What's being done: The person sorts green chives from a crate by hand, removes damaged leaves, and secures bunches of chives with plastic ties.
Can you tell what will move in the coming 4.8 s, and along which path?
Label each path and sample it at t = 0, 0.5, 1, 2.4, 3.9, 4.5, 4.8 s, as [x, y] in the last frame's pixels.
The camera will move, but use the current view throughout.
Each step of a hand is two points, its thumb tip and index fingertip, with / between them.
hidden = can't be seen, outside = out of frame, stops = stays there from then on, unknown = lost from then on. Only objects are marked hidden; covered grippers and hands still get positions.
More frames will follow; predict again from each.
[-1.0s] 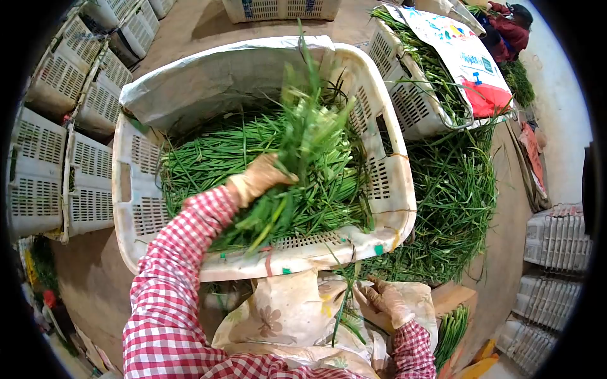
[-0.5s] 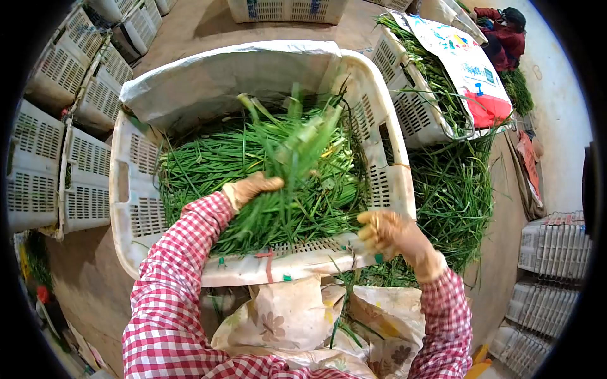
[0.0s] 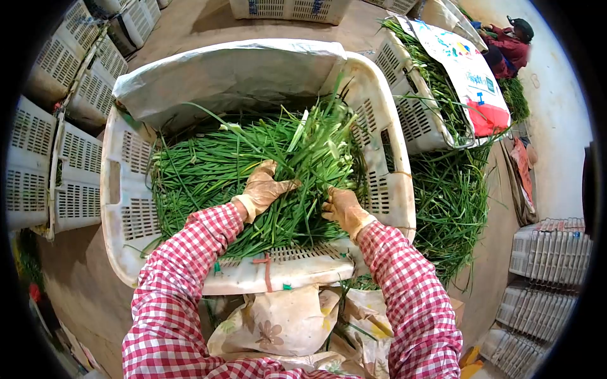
bunch of green chives: [309, 171] [325, 185] [321, 206] outside [495, 285] [487, 325] [460, 359]
left hand: [297, 184]/[286, 172] [313, 216]/[310, 199] [304, 233]/[294, 201] outside/[524, 328] [371, 342]/[371, 342] [452, 343]/[460, 336] [451, 366]/[474, 349]

